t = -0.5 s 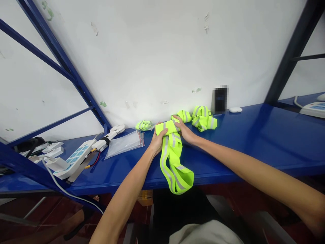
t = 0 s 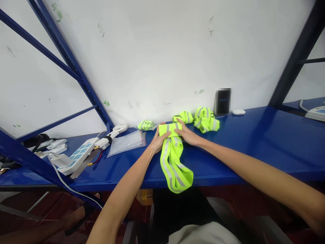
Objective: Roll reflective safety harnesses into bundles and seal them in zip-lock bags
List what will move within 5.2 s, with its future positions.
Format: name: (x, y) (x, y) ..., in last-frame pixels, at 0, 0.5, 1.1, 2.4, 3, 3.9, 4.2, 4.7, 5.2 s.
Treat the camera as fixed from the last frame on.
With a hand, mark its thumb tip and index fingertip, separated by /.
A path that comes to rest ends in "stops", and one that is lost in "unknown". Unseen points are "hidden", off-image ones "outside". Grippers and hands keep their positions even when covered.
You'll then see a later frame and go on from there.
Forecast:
neon yellow reflective safety harness: (173, 153) (167, 147) (171, 145) (177, 124) (173, 131) (172, 137) (174, 139) (172, 140) (171, 141)
left hand: (170, 132)/(165, 123) (168, 134)/(166, 128) (167, 134)/(164, 127) (176, 140)/(175, 132) (171, 133)/(166, 122) (170, 132)/(165, 136) (170, 131)/(167, 137) (169, 128)/(165, 136) (162, 127)/(164, 134)
right hand: (174, 129)/(176, 118) (171, 135)/(171, 129) (170, 140)/(170, 126) (181, 123)/(184, 111) (182, 135)/(173, 126) (171, 131)/(170, 134) (173, 129)/(173, 134) (171, 130)/(169, 130) (169, 146)/(168, 134)

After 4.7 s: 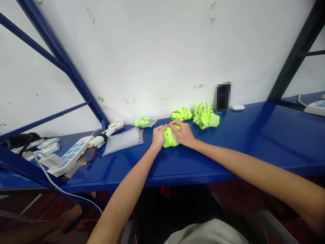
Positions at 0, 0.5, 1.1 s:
left hand: (167, 125)/(163, 133) (160, 124)/(162, 131) (136, 129)/(136, 130)
right hand: (170, 126)/(168, 127) (168, 143)/(166, 131) (168, 143)/(168, 132)

